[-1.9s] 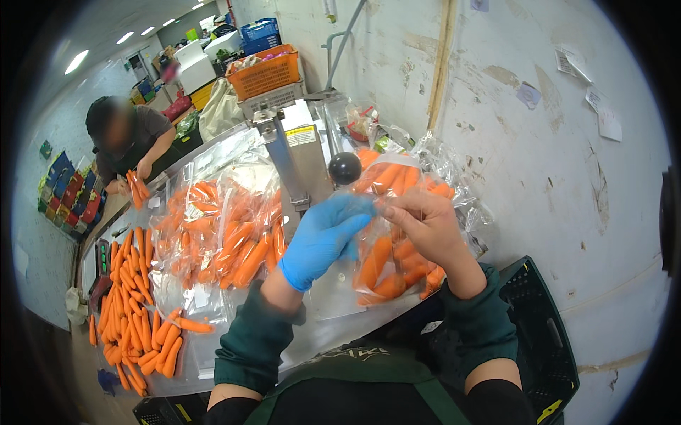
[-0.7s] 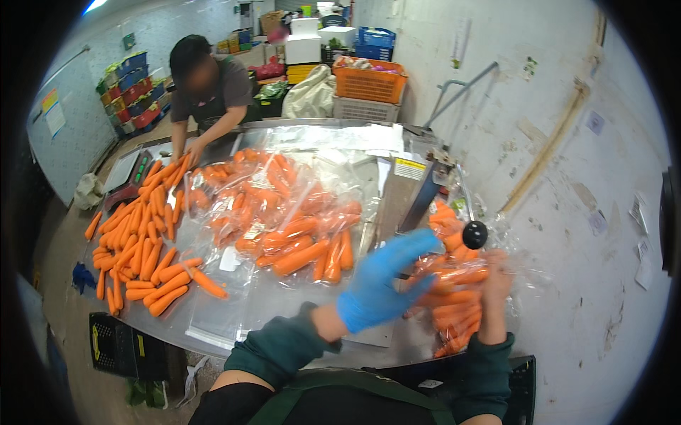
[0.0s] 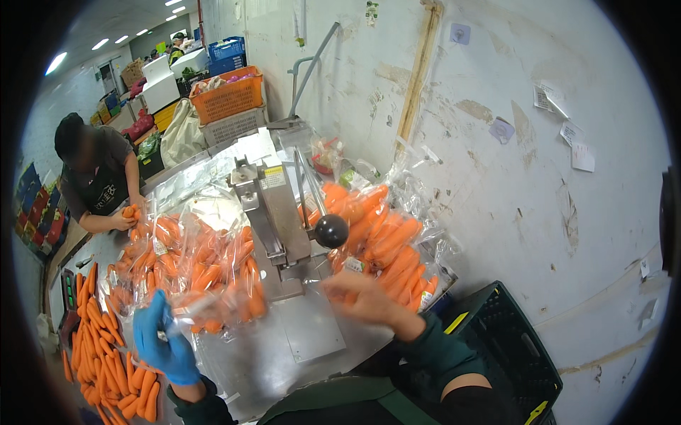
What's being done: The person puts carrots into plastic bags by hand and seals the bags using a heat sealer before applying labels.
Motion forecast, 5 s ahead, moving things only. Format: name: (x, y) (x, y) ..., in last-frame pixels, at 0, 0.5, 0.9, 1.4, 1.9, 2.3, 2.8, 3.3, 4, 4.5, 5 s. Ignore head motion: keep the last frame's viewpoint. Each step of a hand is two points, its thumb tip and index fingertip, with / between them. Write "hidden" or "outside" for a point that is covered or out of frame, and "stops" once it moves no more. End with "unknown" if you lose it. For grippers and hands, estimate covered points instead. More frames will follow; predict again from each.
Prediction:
clear bag of carrots: (218, 308) (327, 300) (277, 309) (322, 298) (377, 322) stops
torn clear plastic bag: hidden hidden hidden (202, 324) (213, 303) (234, 301) (335, 308) (300, 274) (242, 342) (272, 358) (272, 358)
pair of large carrots: hidden hidden hidden (203, 325) (212, 312) (240, 311) (360, 360) (361, 341) (317, 313) (320, 303) (341, 304)
printed sticker label: hidden hidden hidden hidden hidden hidden hidden (353, 274) (268, 341) (269, 351) (270, 363)
left hand: (165, 312)/(158, 296) (298, 287)/(299, 261) (247, 268)/(241, 265) (363, 295)/(359, 273) (237, 263)/(229, 259) (214, 326)/(211, 322) (290, 300)/(283, 266) (246, 285)/(249, 273) (202, 340)/(183, 331) (309, 301)/(305, 292) (223, 327)/(206, 317)
right hand: (330, 305)/(324, 286) (329, 279)/(330, 275) (311, 216)/(293, 215) (339, 299)/(337, 285) (435, 238)/(449, 222) (305, 339)/(298, 308) (349, 288)/(344, 284) (375, 347)/(385, 334) (321, 294)/(323, 293) (318, 300)/(321, 290) (346, 290)/(332, 292)

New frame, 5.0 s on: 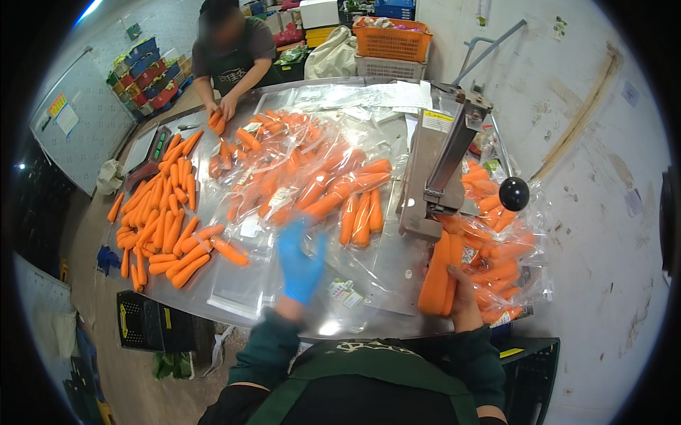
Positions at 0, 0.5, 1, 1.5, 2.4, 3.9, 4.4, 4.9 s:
torn clear plastic bag: (340, 285) (284, 214) (292, 264) (301, 242) (343, 342) (347, 234) (305, 259) (341, 271)
pair of large carrots: (441, 274) (401, 312) (363, 317) (369, 323) (389, 342) (409, 318) (401, 308) (398, 316)
printed sticker label: (345, 292) (318, 266) (291, 237) (265, 207) hidden (352, 237) (308, 260) (349, 280)
left hand: (321, 236)/(309, 219) (253, 214)/(262, 212) (309, 285)/(317, 289) (349, 330)/(364, 326) (365, 346)/(379, 344) (298, 189)/(314, 183) (250, 236)/(261, 231) (285, 244)/(300, 238)
right hand: (451, 264)/(435, 259) (411, 328)/(386, 302) (360, 339)/(349, 282) (358, 318)/(341, 301) (385, 343)/(378, 328) (428, 306)/(440, 295) (414, 310)/(426, 286) (367, 296)/(368, 278)

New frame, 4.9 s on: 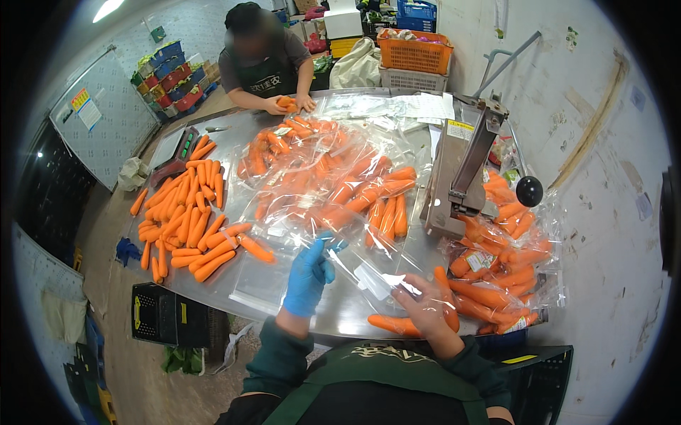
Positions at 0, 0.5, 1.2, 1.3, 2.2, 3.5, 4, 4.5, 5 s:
torn clear plastic bag: (367, 271) (378, 266) (372, 261) (367, 258) (359, 272) (403, 282) (398, 284) (399, 288) (395, 294)
printed sticker label: (373, 280) (393, 277) (389, 264) (383, 260) (368, 279) (408, 290) (404, 287) stops
left hand: (316, 240)/(330, 236) (350, 285)/(360, 283) (289, 270)/(297, 260) (263, 284)/(272, 273) (317, 293)/(321, 296) (390, 280)/(396, 275) (394, 271)/(397, 266) (394, 271)/(394, 270) (390, 268)/(390, 266)
right hand: (392, 294)/(394, 278) (383, 318)/(389, 303) (395, 275)/(392, 277) (393, 270)/(391, 272) (364, 297)/(364, 292) (411, 284)/(413, 271) (410, 279)/(411, 269) (413, 283)/(411, 276) (409, 278)/(411, 269)

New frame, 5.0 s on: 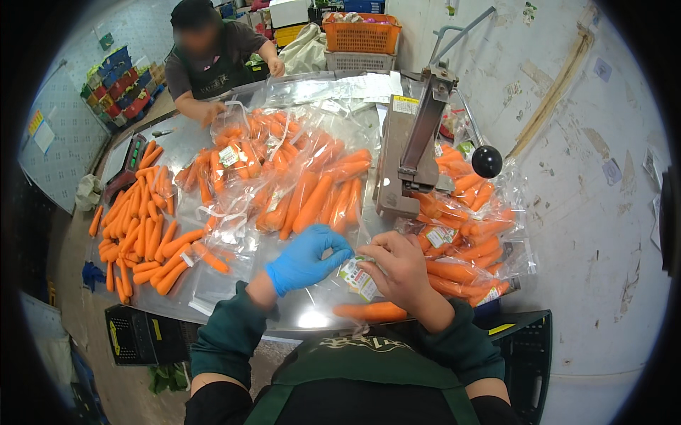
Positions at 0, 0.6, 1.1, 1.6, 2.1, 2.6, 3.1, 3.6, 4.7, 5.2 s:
torn clear plastic bag: (354, 282) (351, 283) (348, 259) (329, 260) (327, 263) (329, 265) (330, 265) (321, 269) hidden hidden
printed sticker label: (360, 277) (366, 275) (361, 242) (344, 262) (348, 283) (353, 285) (352, 284) (367, 280) (584, 245) (629, 207)
left hand: (346, 255)/(346, 253) (343, 253)/(353, 250) (332, 248)/(333, 245) (332, 278)/(334, 270) (340, 289)/(341, 281) (344, 295)/(344, 291) (345, 298)/(347, 292) (332, 298)/(334, 294) (242, 329)/(240, 323) (278, 335)/(276, 327)
right hand: (367, 264)/(367, 255) (378, 265)/(371, 258) (378, 263)/(378, 259) (347, 277)/(351, 269) (348, 291)/(350, 280) (356, 294)/(354, 286) (356, 295)/(350, 290) (371, 282)/(371, 283) (572, 265)/(566, 269) (589, 226)/(592, 230)

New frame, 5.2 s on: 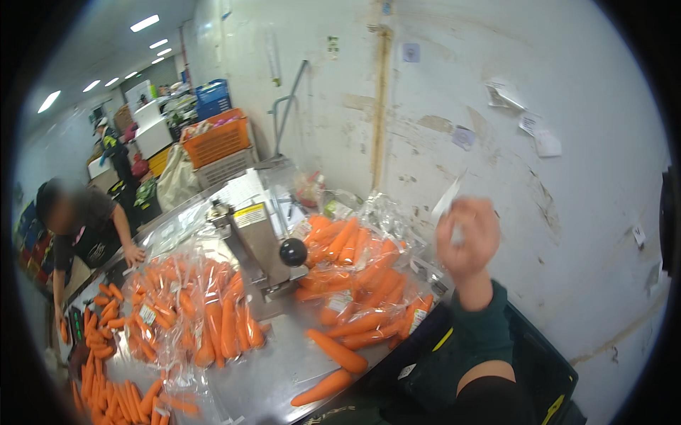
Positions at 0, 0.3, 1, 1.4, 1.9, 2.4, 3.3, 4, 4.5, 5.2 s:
pair of large carrots: (332, 368) (332, 368) (332, 368) (324, 369) (331, 359) (280, 384) (249, 407) (282, 405) (281, 392) (278, 356)
printed sticker label: (447, 199) (376, 328) outside outside stops
clear plastic bag: hidden hidden (201, 422) (201, 422) (201, 422) (201, 422) (213, 392) (244, 396) (276, 393) (275, 338)
left hand: outside (323, 384)/(317, 375) (350, 366)/(346, 363) (255, 363)/(251, 359) (333, 390)/(329, 370) (249, 392)/(252, 389) (236, 400)/(237, 399) outside/(285, 415) (262, 386)/(261, 372) (270, 322)/(252, 276)
right hand: (449, 222)/(451, 225) (313, 345)/(314, 344) outside (331, 367)/(325, 345) (334, 351)/(333, 333) (284, 377)/(272, 381) (271, 417)/(245, 383) (288, 390)/(283, 397) (280, 384)/(279, 367) (316, 336)/(313, 335)

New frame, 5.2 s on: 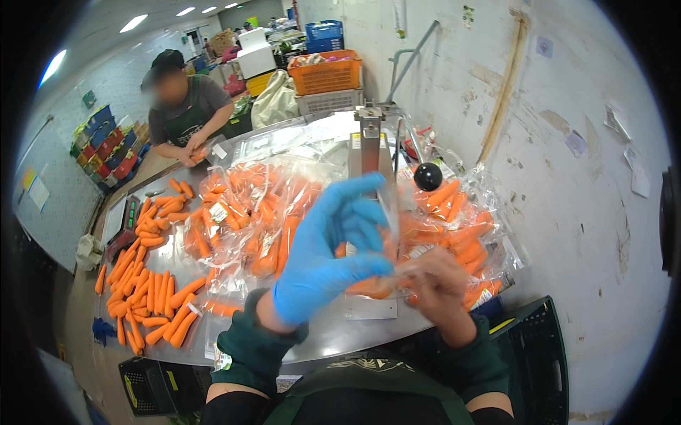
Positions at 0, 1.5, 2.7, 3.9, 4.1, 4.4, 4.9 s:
pair of large carrots: (370, 278) (444, 258) hidden hidden hidden hidden hidden
clear plastic bag: (381, 255) (456, 239) (460, 221) hidden hidden hidden hidden
clear bag of carrots: hidden hidden (389, 267) (446, 233) (437, 237) (433, 253) (439, 258)
left hand: (383, 237)/(373, 188) (419, 224)/(412, 200) (374, 271)/(388, 223) (450, 226)/(445, 202) (459, 241)/(445, 202) (451, 240)/(451, 232) (452, 243)/(452, 233)
right hand: (404, 272)/(401, 270) (440, 226)/(440, 219) (394, 254)/(390, 247) (471, 258)/(482, 253) (446, 248)/(453, 238) (441, 259)/(444, 246) (480, 235)/(492, 233)

